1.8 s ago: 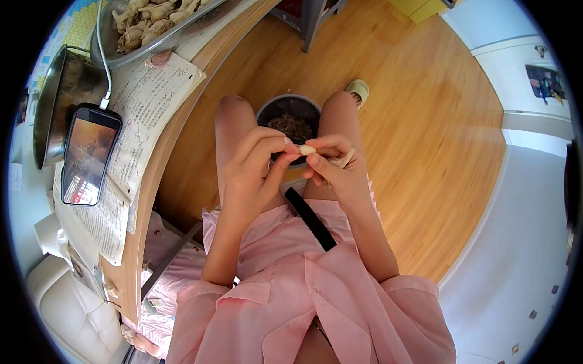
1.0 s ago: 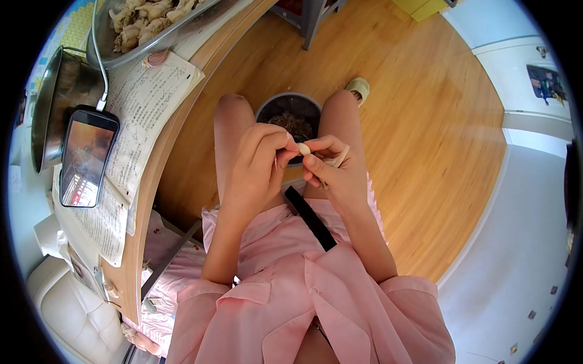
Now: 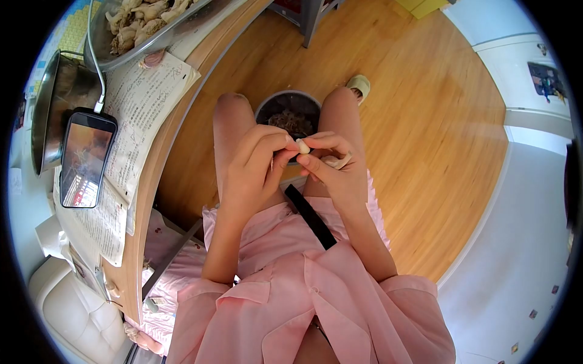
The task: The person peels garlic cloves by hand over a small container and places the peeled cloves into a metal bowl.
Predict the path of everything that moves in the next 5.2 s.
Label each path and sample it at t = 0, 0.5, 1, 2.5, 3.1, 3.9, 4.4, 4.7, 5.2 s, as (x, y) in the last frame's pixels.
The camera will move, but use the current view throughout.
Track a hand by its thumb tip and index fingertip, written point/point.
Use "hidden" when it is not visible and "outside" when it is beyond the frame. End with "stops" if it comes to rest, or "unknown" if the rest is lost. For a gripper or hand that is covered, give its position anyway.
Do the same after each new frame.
pale peeled garlic clove: (303, 147) (303, 145) (302, 144) (314, 135) (316, 152) (324, 143) (319, 149) (321, 154) (316, 162)
unpeeled garlic piece with dry stem: (338, 162) (336, 161) (337, 159) (342, 154) (351, 161) (354, 157) (353, 157) (353, 160) (349, 165)
left hand: (291, 148)/(289, 142) (293, 151)/(290, 142) (292, 149)/(289, 141) (283, 122)/(282, 120) (287, 124)/(286, 126) (290, 127)/(285, 127) (306, 150)/(308, 143) (310, 163)/(309, 156) (305, 168)/(303, 167)
right hand: (303, 161)/(305, 142) (301, 159)/(304, 139) (305, 155)/(304, 139) (323, 136)/(308, 124) (329, 150)/(312, 145) (337, 139)/(325, 137) (332, 142)/(321, 142) (332, 145)/(320, 145) (324, 153)/(315, 151)

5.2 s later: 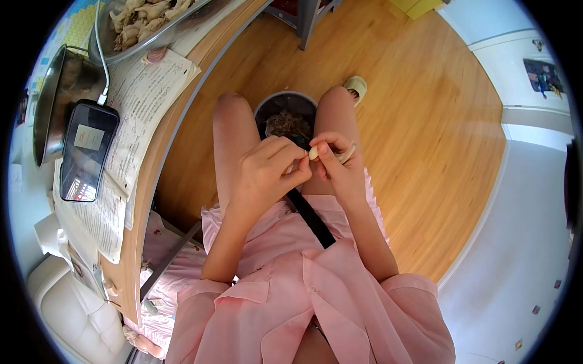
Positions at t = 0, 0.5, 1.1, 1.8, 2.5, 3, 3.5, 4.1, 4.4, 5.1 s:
pale peeled garlic clove: (313, 153) (310, 144) (311, 144) (306, 150) (310, 141) (315, 137) (319, 133) (308, 135) (296, 142) (44, 208)
unpeeled garlic piece with dry stem: (345, 156) (344, 158) (343, 159) (342, 158) (341, 155) (347, 151) (347, 150) (336, 147) (319, 153) (281, 168)
left hand: (302, 159)/(300, 157) (296, 151)/(298, 145) (300, 149)/(299, 142) (285, 130)/(283, 126) (301, 142)/(302, 135) (297, 136)/(296, 133) (285, 117)/(283, 114) (286, 124)/(284, 121) (287, 142)/(291, 137) (50, 221)/(42, 217)
right hand: (320, 144)/(312, 143) (320, 140)/(309, 134) (315, 148)/(307, 137) (312, 150)/(309, 140) (314, 145)/(312, 136) (323, 139)/(318, 128) (324, 135)/(321, 130) (315, 136)/(311, 134) (300, 142)/(297, 139) (269, 168)/(260, 148)

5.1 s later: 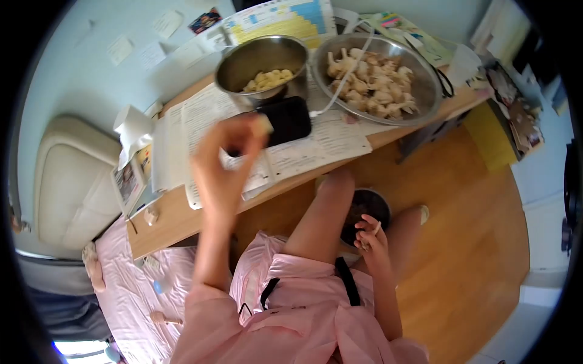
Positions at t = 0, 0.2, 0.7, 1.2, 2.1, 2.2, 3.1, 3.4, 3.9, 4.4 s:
unpeeled garlic piece with dry stem: (370, 236) (380, 233) (397, 228) (383, 222) (379, 218) (379, 218) (376, 216) (375, 215) (379, 218) (373, 216)
left hand: (254, 137)/(253, 127) (266, 76)/(259, 67) (391, 231)/(396, 223) (381, 224)/(384, 215) (379, 216)/(372, 215) (379, 216)/(373, 215) (374, 210)/(368, 214) (373, 203)/(369, 211) (383, 212)/(378, 211) (375, 209)/(365, 214)
right hand: (364, 232)/(364, 217) (380, 237)/(377, 217) (395, 233)/(406, 206) (388, 219)/(387, 216) (387, 213)/(381, 215) (386, 215)/(381, 215) (385, 215)/(380, 215) (384, 214)/(380, 214) (381, 212)/(374, 214) (375, 209)/(369, 216)

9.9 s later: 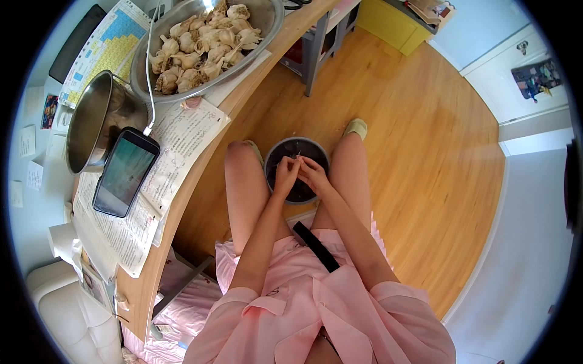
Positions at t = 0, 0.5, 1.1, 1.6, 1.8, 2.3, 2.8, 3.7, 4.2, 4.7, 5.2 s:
unpeeled garlic piece with dry stem: (299, 159) (296, 164) (300, 166) (299, 164) (298, 165) (297, 164) (296, 165) (299, 168) (296, 170) stops
right hand: (302, 159)/(298, 158) (300, 166)/(295, 162) (307, 161)/(300, 164) (303, 160)/(300, 169) (299, 164)/(297, 167) (299, 162)/(298, 159) (299, 168)/(295, 166) (300, 167)/(302, 168) (298, 169)/(299, 171) stops

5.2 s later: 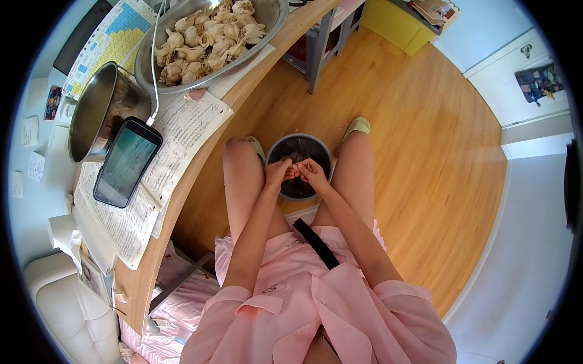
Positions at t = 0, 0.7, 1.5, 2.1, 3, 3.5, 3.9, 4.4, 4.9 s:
left hand: (291, 160)/(293, 167) (291, 158)/(295, 163) (293, 158)/(297, 158) (295, 156)/(298, 158) (298, 161)/(297, 160) (288, 154)/(287, 154) (289, 154)/(288, 155) (301, 164)/(299, 163) (303, 169)/(301, 169)
right hand: (299, 164)/(298, 166) (299, 163)/(296, 161) (304, 160)/(303, 159) (303, 160)/(304, 159) (303, 159)/(298, 156) (304, 161)/(299, 161) (311, 157)/(307, 156) (308, 159)/(306, 157) (306, 159)/(304, 161)

